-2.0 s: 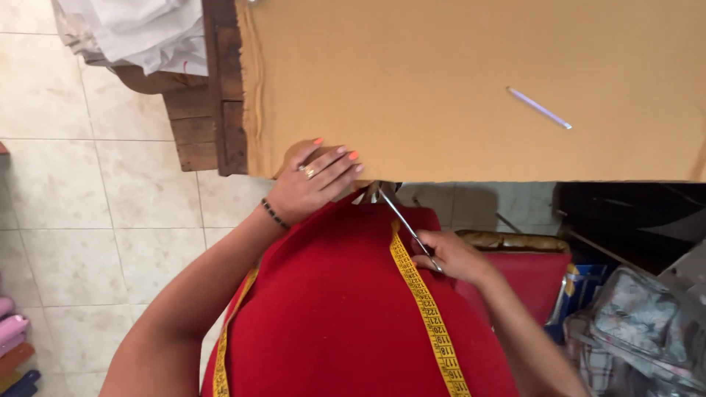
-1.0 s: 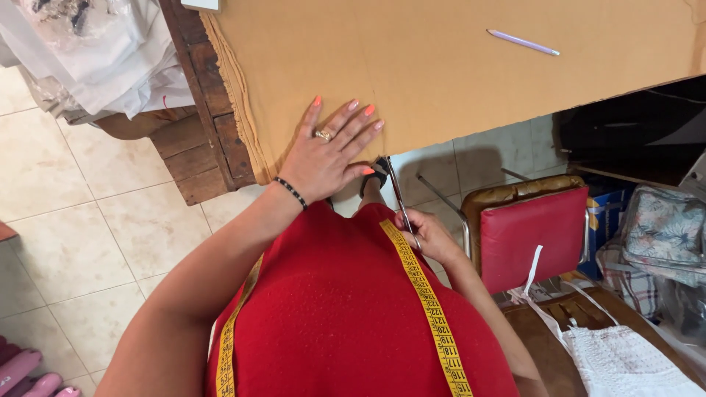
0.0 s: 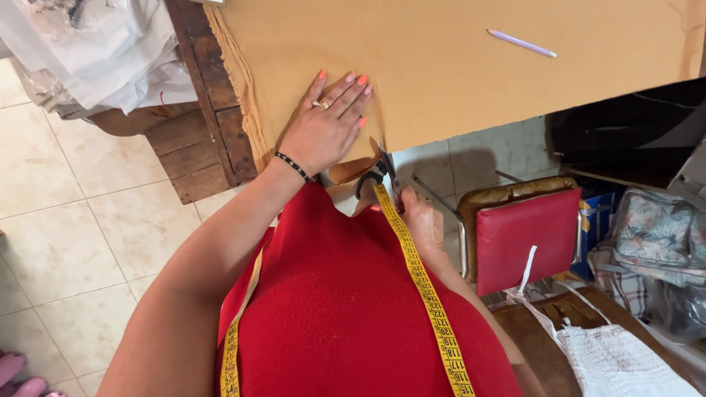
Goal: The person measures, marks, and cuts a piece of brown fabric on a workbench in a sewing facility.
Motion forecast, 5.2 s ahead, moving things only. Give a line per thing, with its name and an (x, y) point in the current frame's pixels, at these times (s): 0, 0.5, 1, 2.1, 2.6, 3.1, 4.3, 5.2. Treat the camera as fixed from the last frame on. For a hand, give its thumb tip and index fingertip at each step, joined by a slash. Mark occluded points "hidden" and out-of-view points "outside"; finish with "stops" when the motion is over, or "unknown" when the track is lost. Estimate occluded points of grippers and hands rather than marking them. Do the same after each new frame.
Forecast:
metal scissors: (390, 174) (407, 169) (411, 186) (402, 205) (400, 196) (398, 195) (398, 174) (397, 157)
large brown fabric sheet: (452, 64) (452, 64) (452, 64) (463, 58) (452, 56) (445, 55) (434, 32) (439, 18)
left hand: (362, 120)/(371, 89) (278, 158)/(238, 151) (306, 190)/(276, 177) (382, 168)/(372, 175) (389, 169)/(375, 148) (387, 166)/(378, 150) (379, 170)/(376, 161) (377, 186)/(369, 162)
right hand: (388, 205)/(406, 204) (386, 211)/(398, 206) (397, 217)/(404, 210) (392, 241)/(397, 229) (386, 230)/(395, 223) (385, 226)/(394, 224) (385, 206)/(394, 205) (384, 192)/(394, 193)

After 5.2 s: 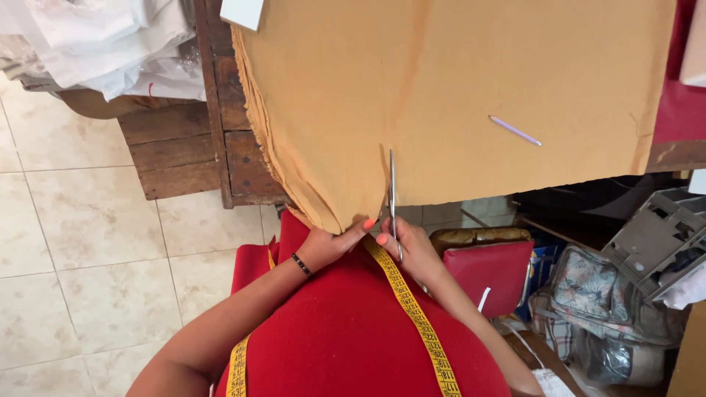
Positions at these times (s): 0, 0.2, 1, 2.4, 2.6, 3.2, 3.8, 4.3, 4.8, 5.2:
metal scissors: (393, 202) (393, 198) (394, 194) (393, 164) (393, 165) (393, 139) (394, 144) (394, 121) (392, 123) (388, 98)
large brown fabric sheet: (463, 99) (461, 87) (457, 76) (457, 70) (457, 70) (454, 76) stops
left hand: (371, 228)/(365, 203) (370, 227)/(367, 208) (366, 228)/(366, 202) (363, 226)/(367, 208) (363, 227)/(367, 208) (360, 229)/(364, 215) (362, 220)/(344, 240) (362, 224)/(346, 243) (360, 223)/(344, 244) (357, 225)/(357, 230)
right hand: (377, 234)/(384, 235) (378, 229)/(384, 230) (378, 226)/(387, 230) (379, 190)/(384, 202) (377, 190)/(383, 204) (380, 166)/(382, 181) (378, 170)/(384, 186) (381, 145)/(384, 165) (378, 149)/(384, 165) (374, 124)/(386, 146)

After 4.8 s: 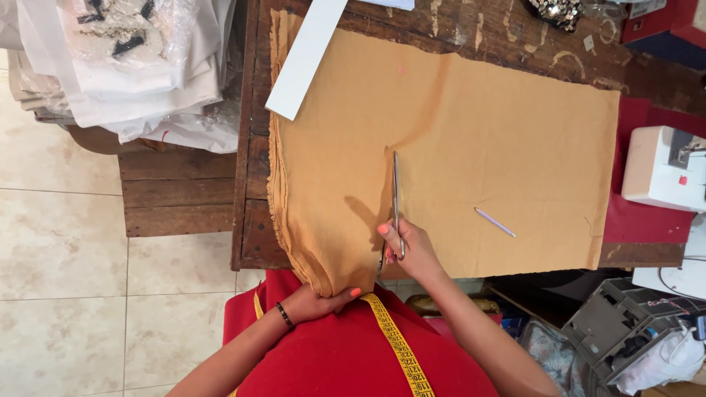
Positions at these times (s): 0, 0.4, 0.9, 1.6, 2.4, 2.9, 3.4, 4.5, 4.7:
metal scissors: (396, 204) (397, 186) (397, 187) (398, 170) (400, 155) (400, 162) (406, 152) (403, 135) (405, 122)
large brown fabric sheet: (447, 165) (447, 167) (446, 169) (447, 171) (467, 163) (459, 167) (464, 158) (462, 164) (462, 166)
left hand: (358, 293)/(339, 311) (354, 293)/(352, 297) (351, 293)/(352, 292) (347, 294)/(351, 282) (325, 202)/(338, 205) (418, 94)/(398, 68) (416, 66)/(394, 30) (404, 55)/(389, 62) (405, 55)/(391, 63)
right hand: (381, 225)/(384, 239) (384, 207)/(390, 225) (381, 209)/(391, 226) (381, 189)/(391, 208) (387, 175)/(388, 189) (386, 188)/(389, 197) (394, 178)/(398, 192) (382, 162)/(389, 172) (388, 151)/(393, 160)

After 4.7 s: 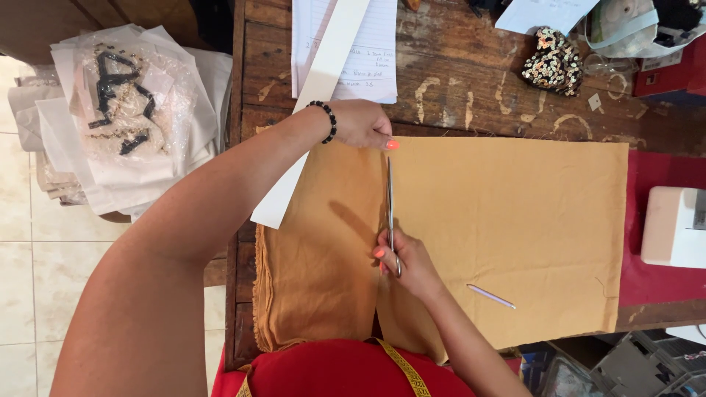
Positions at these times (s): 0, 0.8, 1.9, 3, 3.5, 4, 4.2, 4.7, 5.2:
metal scissors: (390, 215) (391, 201) (400, 236) (602, 389) (654, 340) (631, 384) (612, 372) (624, 256) (621, 249)
large brown fabric sheet: (458, 240) (464, 240) (488, 240) stops
frayed brown fabric offcut: hidden hidden (324, 271) (339, 269) (368, 290) (365, 306) (345, 285) (309, 283) (296, 388)
left hand: (389, 146)/(377, 151) (374, 144)/(370, 147) (342, 196)/(342, 198) (399, 327)/(413, 294) (399, 314)/(394, 281) (408, 324)/(397, 283) (384, 301)/(378, 277) (314, 312)/(258, 309) outside
right hand: (373, 248)/(380, 251) (372, 232)/(379, 239) (376, 274)/(397, 273) (559, 375)/(568, 377) (633, 336)/(641, 340) outside/(597, 393) (597, 388)/(587, 387) (624, 293)/(626, 276) (502, 335)/(495, 321)

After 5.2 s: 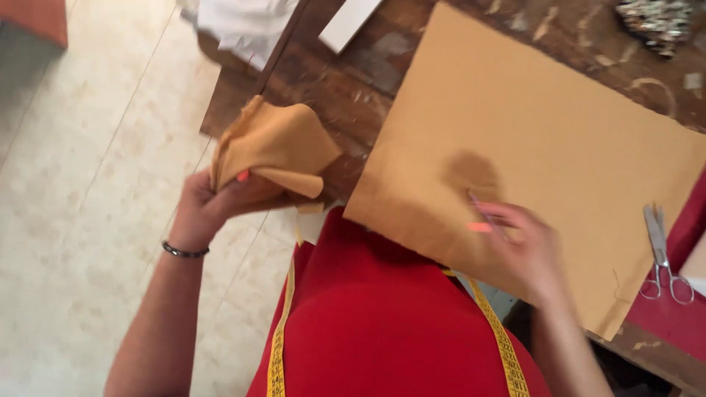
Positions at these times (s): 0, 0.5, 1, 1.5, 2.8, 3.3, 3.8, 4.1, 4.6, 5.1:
frayed brown fabric offcut: (274, 154) (174, 157) (246, 154) (260, 148) (281, 246) (407, 291) (416, 291) (395, 309) (283, 293) (344, 384)
left hand: (243, 178)/(243, 183) (7, 237)/(6, 201) (140, 262)/(144, 262) outside outside/(22, 248) (241, 343)/(254, 290) (280, 289)/(290, 282) (302, 287)/(316, 281) (293, 243)/(313, 238) outside
right hand: (479, 223)/(479, 207) (182, 263)/(205, 220) (72, 216)/(87, 221) (163, 181)/(191, 186) (425, 343)/(416, 314) (291, 323)/(275, 298) outside outside outside outside

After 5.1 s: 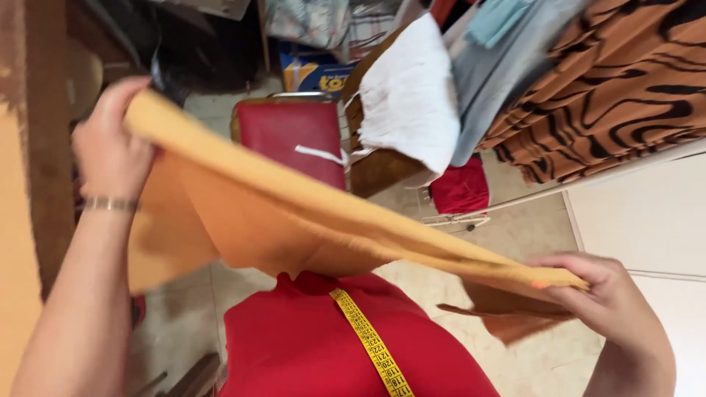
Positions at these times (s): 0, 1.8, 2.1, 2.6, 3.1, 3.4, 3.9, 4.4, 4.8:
metal scissors: outside outside outside outside outside outside (54, 96) (49, 105) (32, 104)
frayed brown fabric offcut: (320, 221) (369, 119) (348, 116) (348, 116) hidden hidden hidden hidden hidden
left hand: (145, 133)/(150, 83) (189, 331)/(171, 328) (5, 363)/outside outside outside outside outside outside outside
right hand: (545, 285)/(528, 266) (319, 118)/(305, 107) (6, 157)/outside outside outside outside/(23, 63) (61, 65)/(105, 106) (63, 76)/(104, 124) (45, 80)/(88, 111)

